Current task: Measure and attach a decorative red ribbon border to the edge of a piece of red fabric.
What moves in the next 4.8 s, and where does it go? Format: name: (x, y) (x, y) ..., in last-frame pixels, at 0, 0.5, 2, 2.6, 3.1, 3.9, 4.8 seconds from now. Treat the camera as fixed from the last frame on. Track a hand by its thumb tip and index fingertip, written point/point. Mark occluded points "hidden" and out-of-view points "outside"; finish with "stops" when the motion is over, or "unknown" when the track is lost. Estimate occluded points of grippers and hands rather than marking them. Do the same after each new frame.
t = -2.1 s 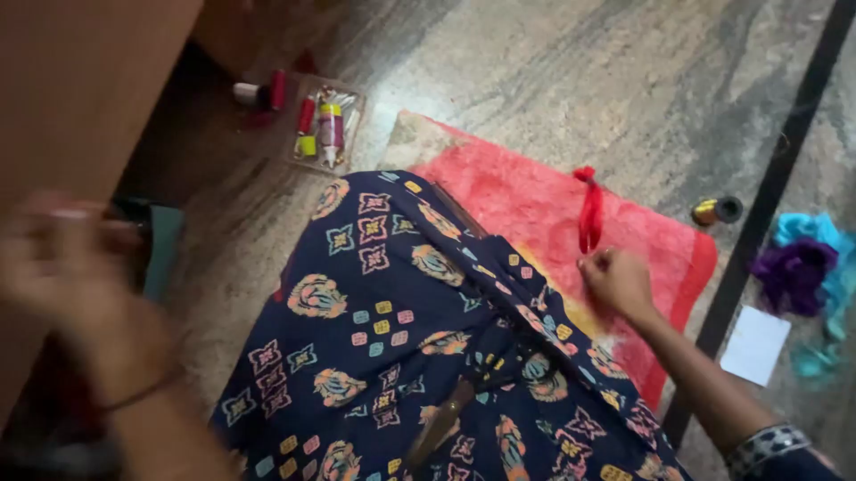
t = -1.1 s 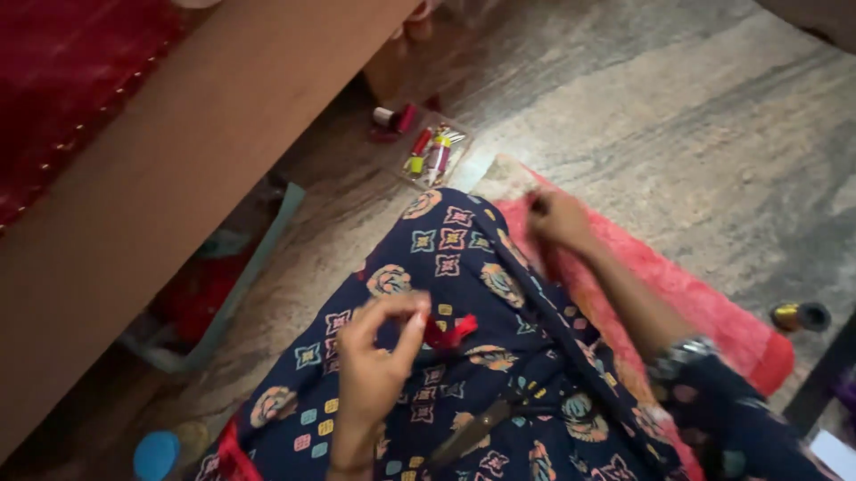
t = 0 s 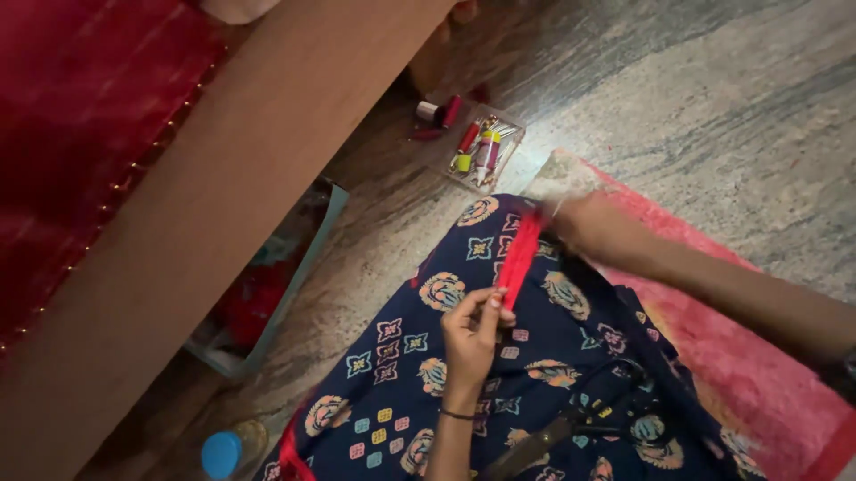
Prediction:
red thread tassel: (519, 261) (511, 266) (392, 154) (376, 170) (365, 175) (345, 183) (318, 160)
brown comb: (551, 214) (550, 230) hidden hidden hidden hidden (359, 275)
left hand: (495, 296)/(506, 293) (483, 312)/(494, 308) (287, 117)/(289, 115) (297, 122)/(293, 115) (301, 122)/(301, 118) (306, 120)/(304, 117) (290, 115)/(304, 103)
right hand: (552, 237)/(535, 210) (560, 238)/(545, 218) (362, 87)/(359, 85) (341, 110)/(331, 99) (314, 106)/(309, 99) (313, 110)/(305, 94) (280, 83)/(269, 75)

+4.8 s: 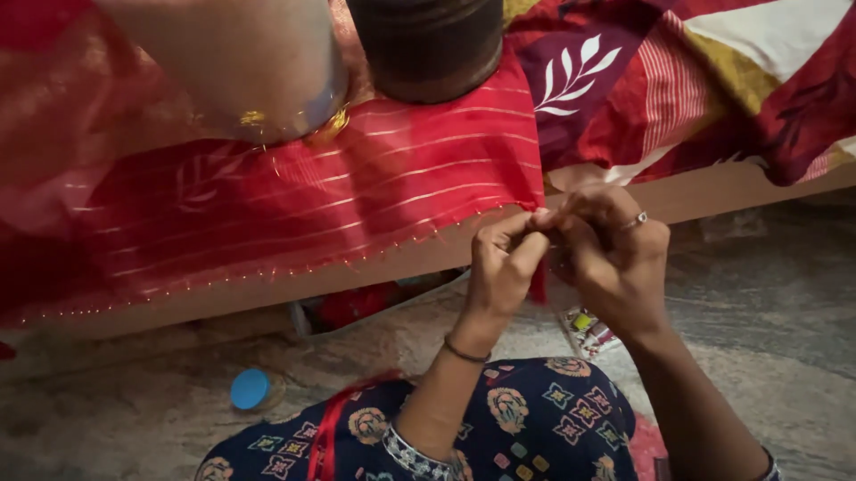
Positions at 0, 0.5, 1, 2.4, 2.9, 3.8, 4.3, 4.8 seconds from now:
red thread tassel: (539, 281) (535, 324) (535, 311) (577, 203) (509, 269) (519, 254) (531, 260) (552, 284)
left hand: (540, 231)/(556, 231) (548, 242)/(565, 227) (529, 248)/(551, 256) (519, 259)/(525, 216) (507, 244)/(498, 245) (509, 242)/(509, 241) (513, 237)/(537, 238) (531, 249)/(545, 244)
right hand: (565, 219)/(565, 211) (574, 222)/(575, 214) (586, 175)/(582, 170) (753, 127)/(735, 118) (503, 349)/(495, 347) (520, 265)/(502, 260) (537, 261)/(517, 268) (579, 332)/(556, 337)

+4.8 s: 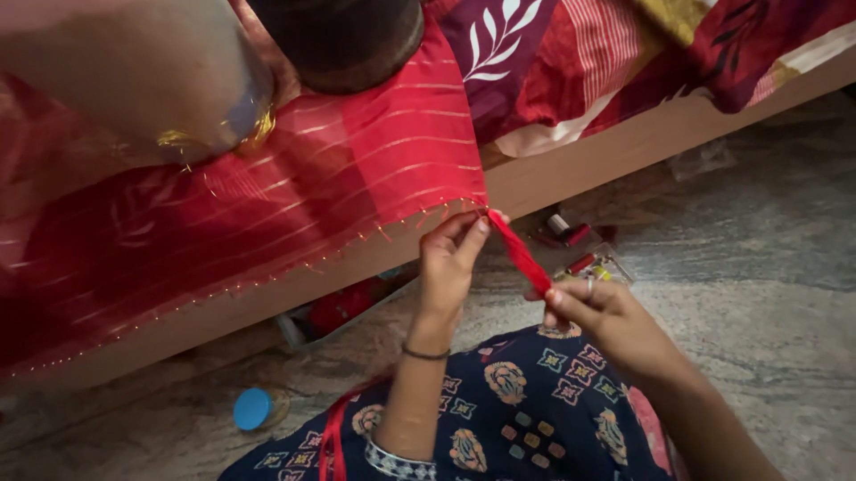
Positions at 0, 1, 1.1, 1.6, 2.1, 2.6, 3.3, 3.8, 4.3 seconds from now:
red thread tassel: (519, 254) (497, 228) (502, 227) (496, 232) (495, 271) (479, 255) (478, 279) (478, 278) (473, 263)
brown comb: hidden hidden hidden (659, 425) (603, 266) (549, 250) (656, 381) hidden hidden
left hand: (491, 223)/(504, 217) (482, 230)/(492, 208) (494, 217)/(500, 203) (478, 207)/(490, 196) (484, 226)/(499, 221) (470, 226)/(486, 223) (469, 247)/(484, 246) (475, 254)/(486, 251) (470, 234)/(481, 226)
right hand: (553, 294)/(534, 304) (498, 236)/(480, 240) (503, 234)/(485, 233) (659, 458)/(673, 445) (623, 295)/(598, 269) (571, 280)/(560, 256) (640, 363)/(650, 363) (478, 235)/(462, 235) (477, 248)/(466, 242)

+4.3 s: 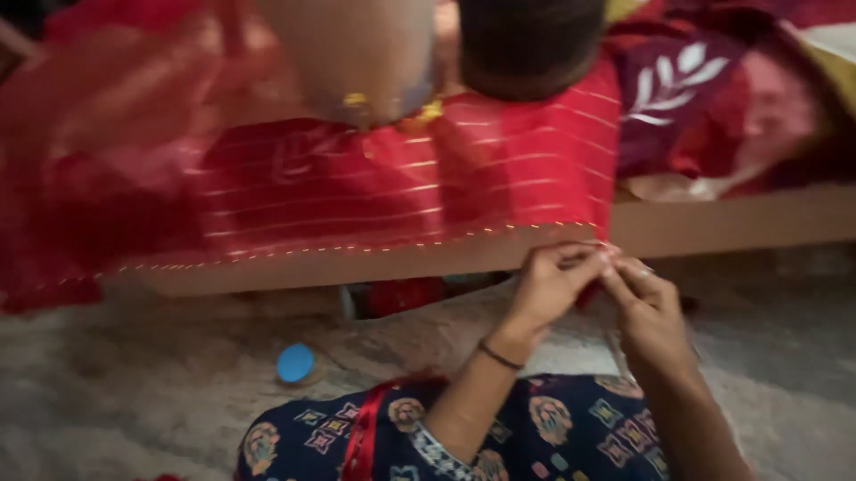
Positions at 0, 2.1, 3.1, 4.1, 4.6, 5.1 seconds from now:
red thread tassel: (593, 283) (603, 302) (600, 295) (587, 272) (581, 261) (574, 283)
piece of gold thread: hidden hidden (648, 278) (613, 273) (600, 271) (586, 268)
left hand: (601, 254)/(612, 250) (614, 270)/(615, 270) (609, 266)/(619, 268) (581, 274)/(577, 260) (581, 268)/(587, 271) (577, 269)/(575, 260)
right hand: (603, 270)/(589, 261) outside (687, 329)/(686, 324) (562, 252)/(564, 242) (615, 283)/(612, 265) (564, 261)/(564, 248)

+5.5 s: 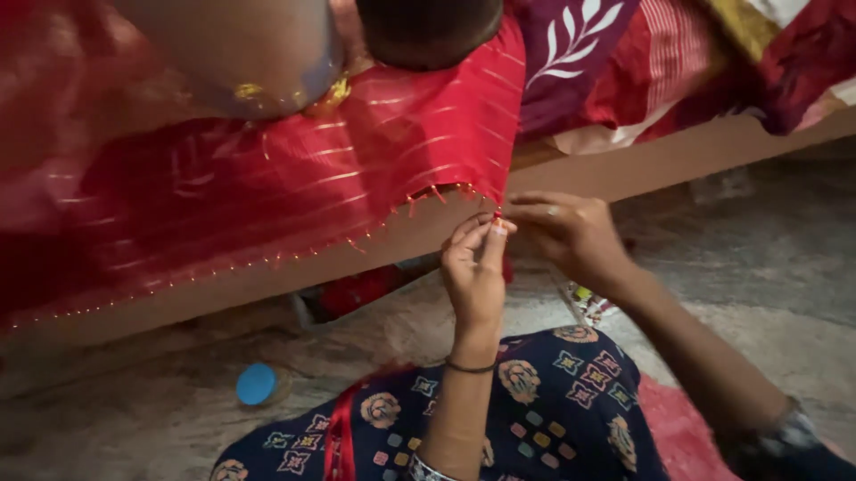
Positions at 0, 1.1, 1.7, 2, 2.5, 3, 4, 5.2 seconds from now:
red thread tassel: (503, 254) (495, 215) (519, 252) (517, 223) (518, 254) (519, 258) (508, 235) (533, 209)
piece of gold thread: (503, 220) (505, 222) (512, 215) (514, 217) (514, 215) (519, 220) (498, 217) (514, 203)
left hand: (499, 225)/(512, 226) (496, 223)/(496, 220) (510, 222)/(505, 224) (509, 223)/(510, 225) (509, 235)/(512, 212) (510, 221)/(513, 215) (484, 213)/(477, 208) (512, 214)/(507, 208)
right hand: (528, 231)/(514, 208) (530, 232)/(513, 216) (526, 217)/(529, 209) (521, 218)/(512, 212) (525, 213)/(517, 212) (528, 225)/(526, 222) (526, 224)/(527, 225) (541, 208)/(535, 197)

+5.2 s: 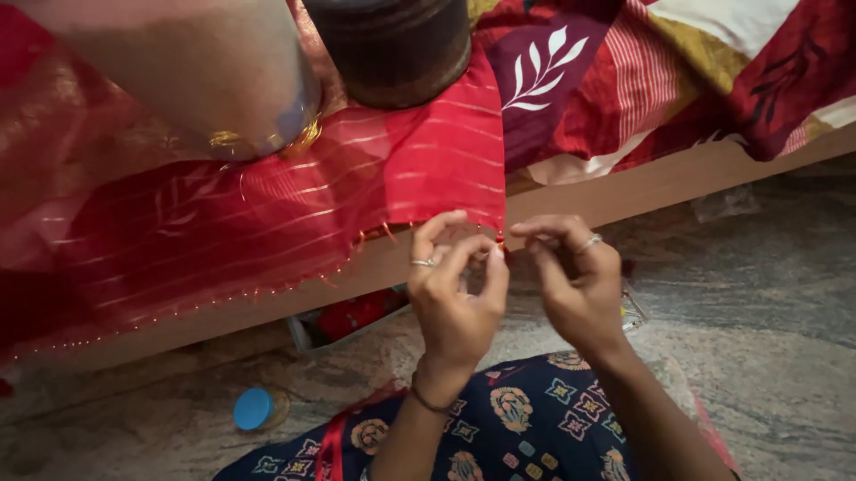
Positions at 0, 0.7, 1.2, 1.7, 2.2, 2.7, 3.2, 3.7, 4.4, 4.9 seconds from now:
red thread tassel: (502, 251) (502, 251) (539, 267) (545, 250) (497, 252) (496, 272) (508, 257) (479, 244) (495, 246) (517, 250)
large black-handled scissors: hidden hidden hidden hidden hidden hidden outside (589, 365) (590, 351) (633, 350)
piece of gold thread: (500, 239) (500, 248) (515, 246) (544, 217) (507, 236) (483, 247) (470, 243) (472, 248) (470, 254) hidden
left hand: (498, 251)/(493, 245) (487, 248)/(490, 247) (493, 238)/(494, 256) (540, 214)/(528, 238) (486, 232)/(487, 221) (475, 264)/(478, 260) (461, 250)/(463, 250) (459, 253)/(462, 256) (464, 252)/(467, 254) (509, 244)/(505, 223)
right hand: (528, 244)/(522, 234) (516, 256)/(516, 250) (547, 221)/(544, 220) (555, 207)/(553, 209) (528, 247)/(534, 245) outside outside (640, 426)/(645, 447) (616, 410)/(626, 426) (676, 410)/(672, 392)

